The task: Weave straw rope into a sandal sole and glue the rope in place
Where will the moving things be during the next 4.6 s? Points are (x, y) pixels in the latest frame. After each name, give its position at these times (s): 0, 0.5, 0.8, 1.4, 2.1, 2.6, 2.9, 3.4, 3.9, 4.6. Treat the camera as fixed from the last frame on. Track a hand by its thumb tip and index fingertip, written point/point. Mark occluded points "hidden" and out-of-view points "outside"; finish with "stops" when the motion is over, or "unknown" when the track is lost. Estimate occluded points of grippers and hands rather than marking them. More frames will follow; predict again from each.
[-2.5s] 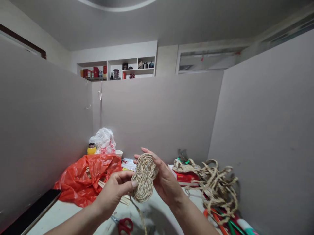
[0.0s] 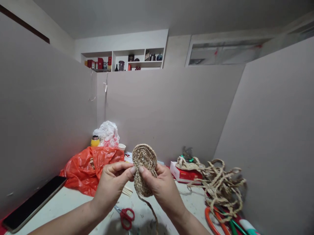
left hand: (138, 169)/(138, 168) (134, 166)/(134, 165) (136, 171)/(134, 171) (138, 174)/(136, 173) (134, 168)/(137, 161) (132, 165)/(136, 159) (133, 167)/(137, 161) (133, 167)/(135, 161) stops
right hand: (137, 166)/(136, 168) (143, 163)/(138, 160) (144, 167)/(139, 163) (141, 167)/(137, 165) (147, 164)/(136, 154) (151, 163)/(144, 178) (149, 163)/(150, 180) (149, 164)/(145, 182) (151, 163)/(147, 184) (147, 164)/(148, 185)

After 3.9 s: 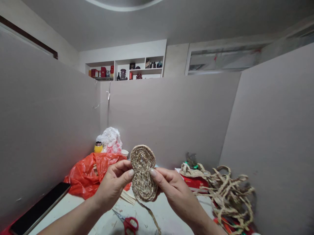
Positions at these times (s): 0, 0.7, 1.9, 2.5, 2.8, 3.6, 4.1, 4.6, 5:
woven straw sandal sole with rope tail: (143, 172) (144, 173) (143, 174) (136, 172) (139, 173) (133, 179) (134, 178) (136, 195) (142, 204)
left hand: (134, 172)/(136, 166) (136, 173)/(136, 168) (133, 172)/(136, 169) (136, 172)/(136, 166) (142, 183)/(142, 164) (139, 199)/(141, 166) (136, 194)/(140, 162) (131, 211)/(147, 184) (136, 222)/(156, 199)
right hand: (152, 169)/(148, 190) (148, 170)/(150, 191) (149, 170)/(152, 189) (134, 187)/(139, 171) (138, 185)/(138, 173) (136, 200)/(133, 178) (136, 204)/(135, 176) (151, 176)/(148, 174) (150, 183)/(149, 189)

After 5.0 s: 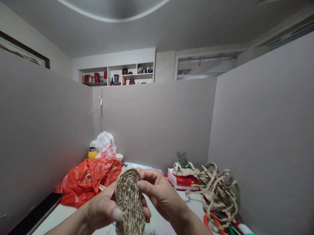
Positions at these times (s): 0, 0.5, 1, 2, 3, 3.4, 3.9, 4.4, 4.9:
woven straw sandal sole with rope tail: (130, 204) (135, 206) (140, 211) (120, 180) (121, 185) (120, 177) (127, 171) (124, 179) (124, 174)
left hand: (123, 221)/(144, 199) (127, 205)/(153, 211) (145, 217)/(156, 213) (125, 173)/(130, 174) (130, 183)/(131, 187) (125, 171)/(127, 174) (118, 175)/(130, 169) (121, 186)/(129, 161) (128, 187)/(128, 164)
right hand: (138, 183)/(138, 189) (151, 180)/(130, 161) (141, 174)/(133, 159) (132, 178)/(133, 180) (129, 185)/(132, 185) (134, 171)/(133, 174) (135, 172)/(134, 178) (131, 178)/(129, 182) (125, 191)/(127, 169)

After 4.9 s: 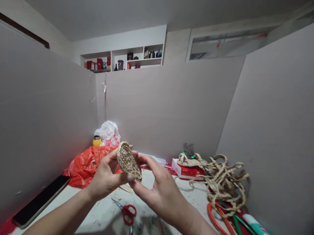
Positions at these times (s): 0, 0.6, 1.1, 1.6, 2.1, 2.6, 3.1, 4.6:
woven straw sandal sole with rope tail: (129, 163) (130, 164) (135, 164) (124, 176) (128, 176) (128, 176) (129, 177) (128, 165)
left hand: (134, 176)/(133, 153) (131, 179)/(132, 151) (130, 177)/(126, 139) (126, 167)/(125, 156) (131, 168)/(130, 161) (132, 169)/(130, 163) (133, 170)/(131, 164) (124, 153)/(127, 147)
right hand: (131, 179)/(132, 157) (134, 180)/(134, 154) (133, 181)/(130, 168) (138, 173)/(135, 173) (137, 170)/(138, 169) (137, 170)/(139, 170) (136, 172)/(140, 171) (137, 164)/(128, 164)

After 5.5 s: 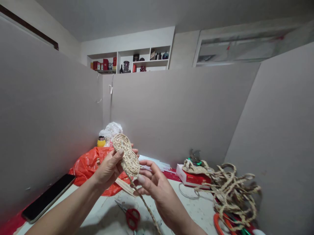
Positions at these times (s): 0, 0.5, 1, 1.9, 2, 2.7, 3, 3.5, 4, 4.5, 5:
woven straw sandal sole with rope tail: (126, 155) (116, 146) (111, 145) (128, 175) (129, 176) (134, 183) (135, 185) (136, 188) (136, 187) (134, 182) (136, 187)
left hand: (123, 149)/(131, 146) (112, 139)/(122, 139) (106, 137)/(118, 138) (128, 158)/(143, 169) (130, 159)/(144, 168) (136, 168)/(149, 180) (139, 170)/(152, 186) (141, 171)/(153, 185) (140, 172)/(152, 187) (137, 167)/(146, 180) (141, 172)/(150, 188)
right hand: (138, 174)/(139, 164) (129, 184)/(131, 192) (134, 189)/(137, 206) (147, 192)/(157, 206) (148, 192)/(158, 207) (155, 192)/(162, 202) (159, 191)/(163, 200) (161, 192)/(170, 204) (161, 188)/(172, 194) (168, 185)/(173, 187) (169, 179)/(174, 185)

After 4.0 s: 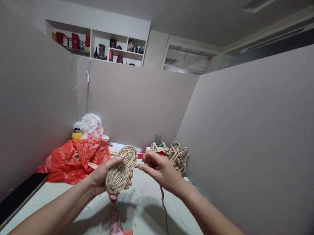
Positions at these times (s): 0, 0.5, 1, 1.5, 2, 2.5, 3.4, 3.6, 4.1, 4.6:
woven straw sandal sole with rope tail: (122, 169) (119, 166) (121, 169) (126, 175) (132, 169) (126, 166) (121, 155) (121, 155) (122, 157) (127, 165)
left hand: (125, 157)/(133, 167) (121, 153)/(129, 162) (125, 157)/(132, 167) (132, 164)/(134, 177) (137, 174)/(131, 183) (128, 171)/(127, 162) (121, 161)/(118, 148) (120, 161)/(118, 147) (125, 166)/(125, 154) (126, 166)/(135, 159)
right hand: (140, 166)/(147, 168) (145, 162)/(147, 163) (146, 158)/(148, 162) (145, 159)/(145, 157) (147, 158)/(142, 154) (140, 166)/(131, 153) (129, 154)/(132, 152) (129, 155)/(134, 153) (125, 161)/(129, 163) (130, 158)/(133, 162)

